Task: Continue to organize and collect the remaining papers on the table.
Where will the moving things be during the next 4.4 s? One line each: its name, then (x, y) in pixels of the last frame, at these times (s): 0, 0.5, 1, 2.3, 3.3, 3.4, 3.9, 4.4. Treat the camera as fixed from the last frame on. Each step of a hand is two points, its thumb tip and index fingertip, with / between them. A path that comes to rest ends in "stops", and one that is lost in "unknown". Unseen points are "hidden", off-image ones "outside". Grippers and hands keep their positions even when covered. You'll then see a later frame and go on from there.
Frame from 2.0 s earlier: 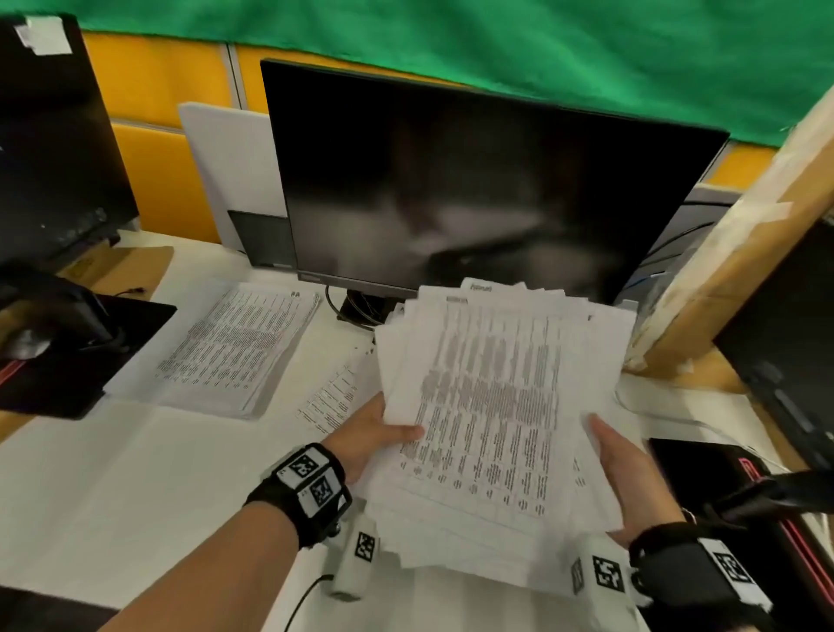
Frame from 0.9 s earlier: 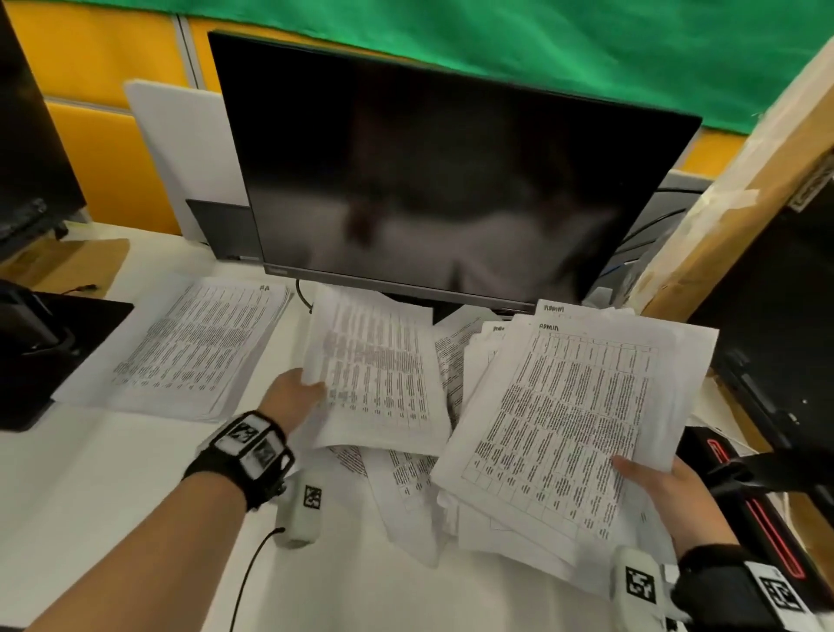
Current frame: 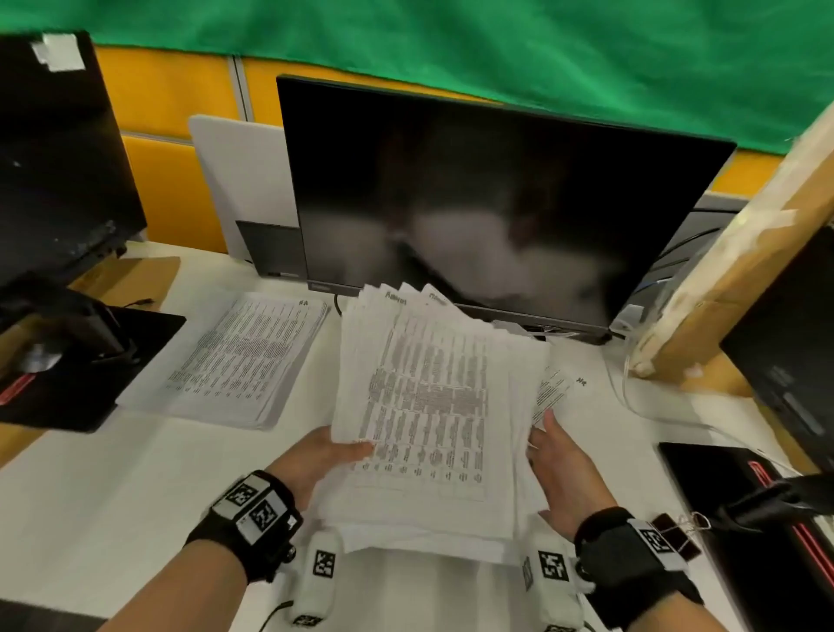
thick stack of printed papers: (433, 417) (295, 366) (290, 363) (283, 363) (280, 361) (271, 364) (289, 385) (315, 405)
few loose printed sheets: (558, 388) (486, 419) (480, 421) (483, 450) (453, 442) (445, 444) (455, 392) (434, 364)
left hand: (387, 449)/(381, 438) (238, 408)/(245, 398) (233, 398)/(239, 394) (230, 399)/(236, 387) (230, 391)/(239, 381) (222, 394)/(235, 384) (236, 413)/(246, 407) (289, 428)/(296, 417)
right hand: (571, 416)/(517, 425) (459, 475)/(496, 444) (509, 465)/(503, 471) (527, 476)/(563, 473) (483, 424)/(502, 398) (466, 440)/(497, 394) (498, 382)/(498, 377) (480, 367)/(486, 350)

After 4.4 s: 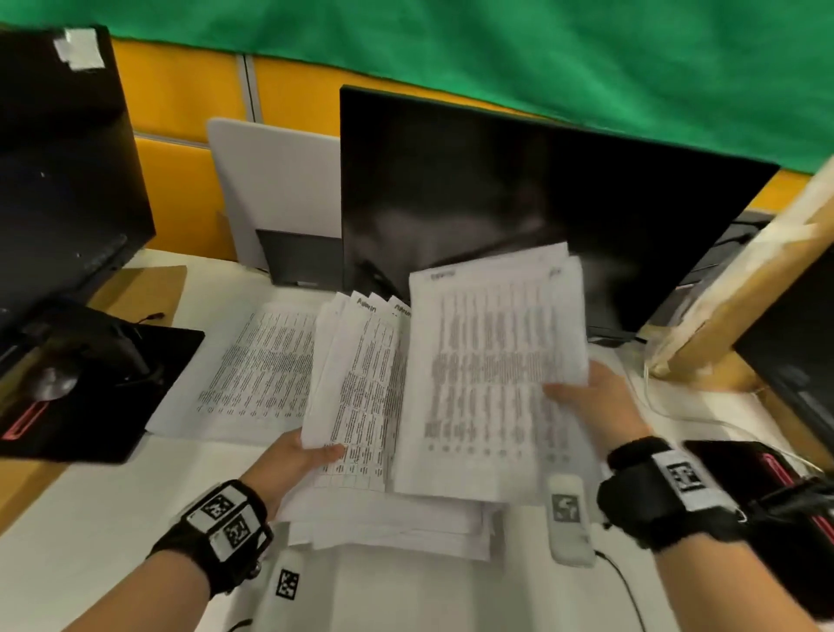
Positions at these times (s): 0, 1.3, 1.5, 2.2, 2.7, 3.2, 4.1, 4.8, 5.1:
thick stack of printed papers: (369, 424) (485, 374) (499, 368) (496, 390) (492, 390) (495, 387) (492, 370) (495, 370) (486, 367)
left hand: (346, 448)/(349, 437) (440, 350)/(409, 325) (447, 335)/(437, 317) (462, 343)/(441, 322) (433, 324)/(436, 333) (420, 291)/(429, 285) (418, 344)/(434, 337) (419, 334)/(437, 325) (426, 337)/(436, 321)
right hand: (544, 381)/(547, 363) (563, 400)/(542, 365) (565, 379)/(553, 343) (559, 341)/(564, 336) (555, 367)/(565, 332) (555, 374)/(545, 343) (587, 334)/(576, 330) (561, 343)/(581, 307) (520, 371)/(526, 344)

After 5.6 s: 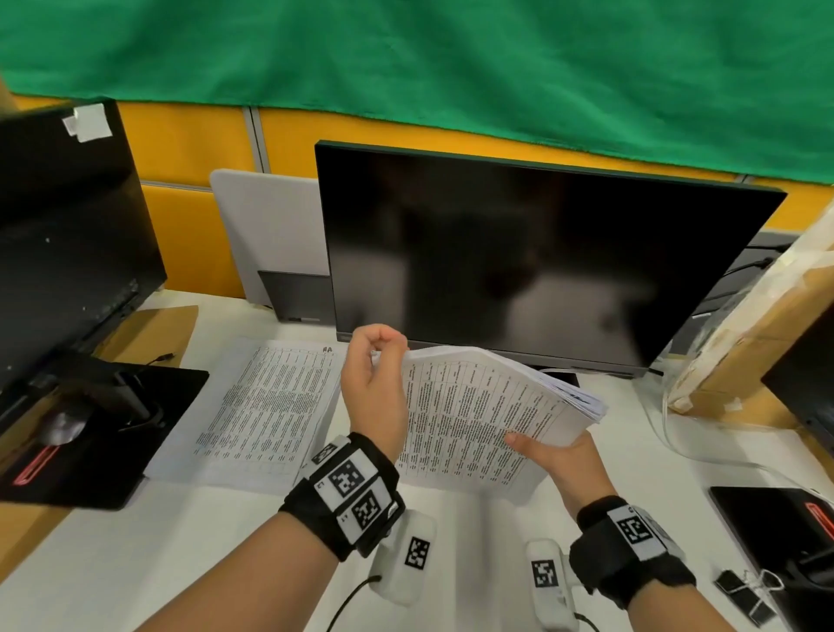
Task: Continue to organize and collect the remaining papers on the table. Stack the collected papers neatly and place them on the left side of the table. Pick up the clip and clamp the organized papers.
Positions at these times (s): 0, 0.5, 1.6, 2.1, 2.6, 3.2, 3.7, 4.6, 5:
thick stack of printed papers: (480, 421) (471, 401) (434, 453) (463, 493) (528, 554) (502, 562) (475, 575) stops
neat pile of printed papers: (257, 410) (257, 410) (273, 411) (288, 471) (389, 555) (397, 552) hidden hidden hidden
black binder clip: (745, 596) (745, 596) (745, 596) (745, 596) (745, 596) (745, 596) (745, 596) (665, 548) (632, 529)
left hand: (399, 333)/(403, 337) (412, 389)/(412, 364) (250, 382)/(236, 378) (261, 440)/(243, 429) (402, 513)/(390, 498) (431, 470)/(409, 485) (447, 485)/(406, 493) (443, 495)/(411, 506) (453, 496)/(400, 497)
right hand: (499, 435)/(512, 407) (497, 423)/(507, 405) (459, 456)/(465, 444) (481, 497)/(498, 474) (552, 553)/(557, 526) (549, 561)/(549, 544) (511, 575)/(508, 553) (738, 586)/(753, 566) (648, 514)/(631, 510)

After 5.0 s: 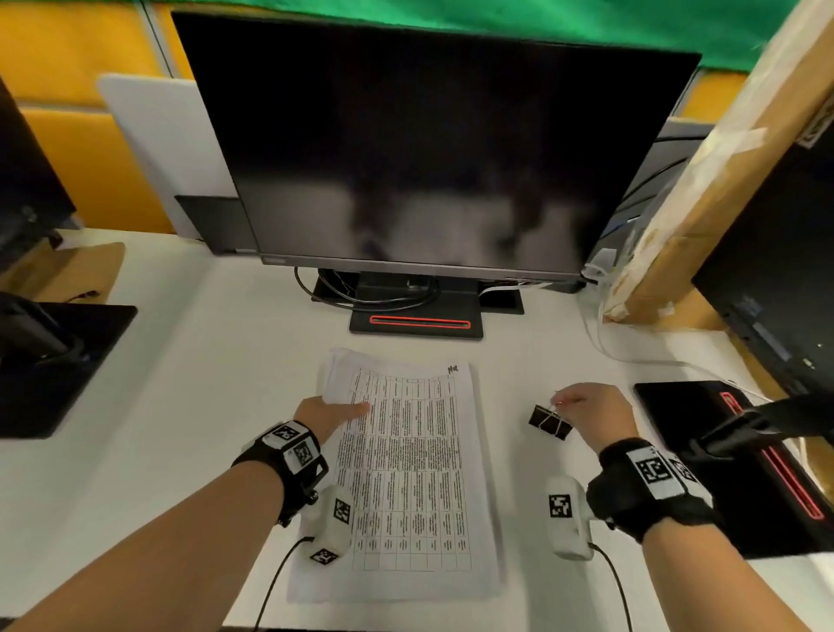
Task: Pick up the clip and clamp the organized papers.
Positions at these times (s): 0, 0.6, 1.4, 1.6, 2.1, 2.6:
black binder clip: (550, 421) (433, 386) (425, 379) (408, 384) stops
left hand: (380, 404)/(340, 413) (378, 397)/(352, 411) (370, 383)/(360, 381) (369, 380)/(363, 379) stops
right hand: (567, 407)/(552, 406) (435, 363)/(425, 360) (422, 358)/(417, 357) (414, 361)/(428, 366) (414, 372)/(421, 368) (420, 383)/(434, 385)

